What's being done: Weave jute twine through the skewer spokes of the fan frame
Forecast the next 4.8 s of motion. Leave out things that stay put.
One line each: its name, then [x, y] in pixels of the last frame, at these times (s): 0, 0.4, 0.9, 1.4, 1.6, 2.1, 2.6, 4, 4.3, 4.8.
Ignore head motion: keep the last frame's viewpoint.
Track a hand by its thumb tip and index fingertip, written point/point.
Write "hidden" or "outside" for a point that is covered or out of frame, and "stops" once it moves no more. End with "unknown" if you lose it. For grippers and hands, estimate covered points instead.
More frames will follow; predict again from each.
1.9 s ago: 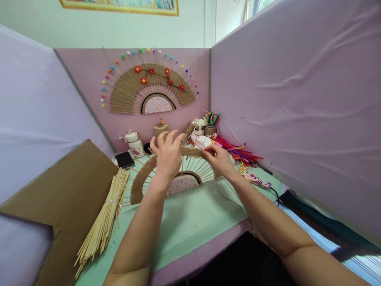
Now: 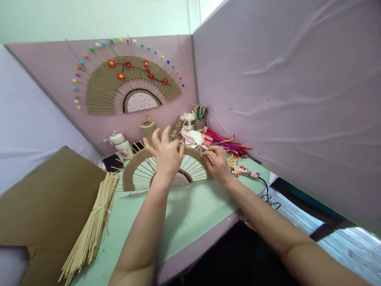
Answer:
half-woven skewer fan frame: [164, 165] [169, 163] [175, 164] [170, 164] stops
strand of jute twine: [204, 154] [204, 152] [205, 159] [204, 158] [206, 158] [211, 159] [228, 178] [231, 189] stops
left hand: [183, 144]/[182, 147] [177, 141]/[177, 145] [177, 141]/[177, 145] [173, 142]/[175, 146] stops
right hand: [204, 155]/[202, 155] [203, 150]/[203, 149] [205, 161]/[203, 161] [205, 159]/[202, 159] [207, 159]/[203, 160] [210, 159]/[210, 152] [212, 156]/[213, 155] [219, 165]/[219, 168] stops

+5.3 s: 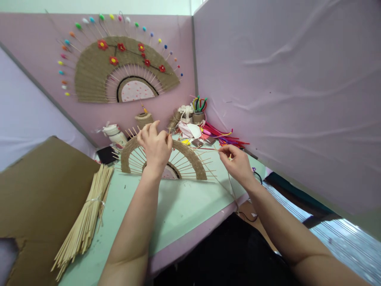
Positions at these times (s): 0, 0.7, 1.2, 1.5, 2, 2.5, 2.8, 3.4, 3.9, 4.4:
half-woven skewer fan frame: [167, 159] [161, 158] [150, 157] [151, 159] [156, 158] [159, 158] [159, 158] [158, 158] [153, 157] [154, 157]
strand of jute twine: [229, 176] [205, 175] [211, 188] [211, 188] [187, 153] [192, 148] [193, 149] [198, 153] [199, 154] [216, 180]
left hand: [169, 136]/[170, 140] [163, 134]/[164, 138] [145, 131]/[147, 135] [149, 132]/[150, 136] [159, 135]/[159, 138] [163, 135]/[163, 139] [163, 135]/[163, 139] [162, 136]/[164, 134] [188, 147]/[195, 132] [187, 149]/[192, 150]
right hand: [222, 153]/[219, 153] [208, 194]/[204, 187] [279, 156]/[257, 168] [210, 163]/[210, 157] [185, 154]/[187, 153] [191, 150]/[190, 148] [192, 152]/[190, 152] [200, 154]/[197, 155] [200, 154]/[197, 156] [204, 146]/[202, 146]

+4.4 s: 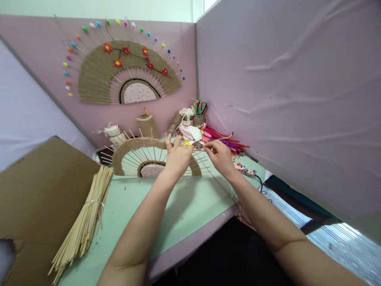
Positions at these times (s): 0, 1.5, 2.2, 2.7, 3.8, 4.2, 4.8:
half-woven skewer fan frame: [156, 158] [156, 159] [155, 158] [151, 160] [140, 131] [135, 140] [138, 143]
strand of jute twine: [218, 182] [208, 162] [201, 171] [214, 183] [222, 173] [230, 186] [208, 165]
left hand: [189, 151]/[194, 152] [195, 156]/[193, 151] [192, 149]/[192, 150] [192, 151]/[193, 152] [170, 157]/[176, 150] [165, 161]/[164, 149] [163, 161]/[165, 153]
right hand: [206, 148]/[204, 149] [209, 161]/[207, 163] [201, 171]/[200, 171] [191, 163]/[191, 158] [208, 130]/[205, 127] [214, 162]/[213, 153] [211, 168]/[206, 164]

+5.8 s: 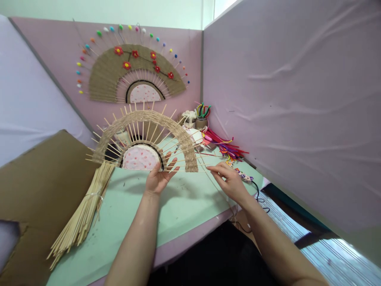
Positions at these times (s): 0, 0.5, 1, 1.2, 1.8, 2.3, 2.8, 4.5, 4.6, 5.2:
half-woven skewer fan frame: [143, 141] [143, 142] [155, 145] [163, 150] [166, 166] [167, 166] [168, 164] [165, 165] [163, 165] [162, 167]
strand of jute twine: [214, 184] [204, 171] [203, 172] [206, 173] [226, 212] [225, 210] [228, 204] [195, 207] stops
floral-patterned hot glue gun: [240, 174] [240, 174] [240, 174] [240, 174] [240, 174] [240, 174] [240, 174] [244, 177] [239, 184] [213, 199]
left hand: [160, 160]/[161, 151] [163, 160]/[165, 152] [166, 161]/[168, 152] [170, 165]/[174, 156] [176, 172]/[179, 170] [200, 178]/[197, 174] [199, 178]/[199, 175] [193, 173]/[194, 178] [191, 172]/[193, 175] [194, 173]/[194, 172]
right hand: [213, 171]/[206, 168] [203, 178]/[196, 175] [202, 175]/[200, 176] [201, 176]/[199, 177] [203, 180]/[199, 179] [205, 184]/[203, 186] [208, 183]/[210, 189] [247, 184]/[237, 179] [244, 195]/[236, 188] [217, 210]/[213, 202]

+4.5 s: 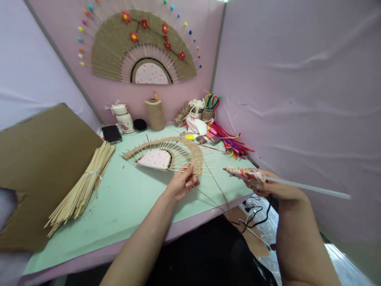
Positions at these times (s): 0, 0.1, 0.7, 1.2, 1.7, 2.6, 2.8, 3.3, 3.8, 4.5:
strand of jute twine: [218, 188] [218, 188] [218, 188] [218, 188] [218, 188] [218, 188] [218, 188] [218, 188] [218, 188] [204, 205]
floral-patterned hot glue gun: [247, 175] [243, 182] [214, 192] [212, 191] [212, 192] [212, 191] [212, 191] [212, 192] [232, 171] [233, 170]
left hand: [194, 164]/[194, 169] [192, 163]/[194, 167] [195, 164]/[195, 163] [196, 164]/[196, 162] [196, 163]/[196, 163] [196, 164]/[197, 161] [196, 164]/[197, 162] [197, 164]/[196, 163] [196, 164]/[195, 162] [195, 163]/[194, 161]
right hand: [249, 182]/[238, 176] [244, 192]/[236, 184] [214, 203]/[211, 195] [212, 202]/[210, 196] [211, 201]/[211, 198] [212, 200]/[211, 198] [211, 201]/[211, 199] [211, 200]/[211, 196] [231, 178]/[231, 172] [197, 188]/[194, 186]

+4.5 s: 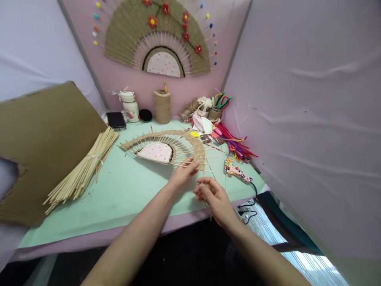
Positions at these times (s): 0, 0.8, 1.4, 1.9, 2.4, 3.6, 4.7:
strand of jute twine: [205, 202] [211, 168] [231, 191] [226, 201] [226, 201] [231, 183] [228, 197]
left hand: [200, 160]/[199, 157] [202, 161]/[201, 157] [202, 163]/[200, 158] [203, 164]/[202, 158] [204, 167]/[204, 161] [205, 173]/[204, 164] [209, 175]/[211, 167]
right hand: [199, 184]/[196, 182] [211, 166]/[214, 176] [217, 161]/[219, 165] [205, 161]/[208, 169] [206, 165]/[209, 172] [223, 156]/[222, 156] [210, 159]/[210, 161]

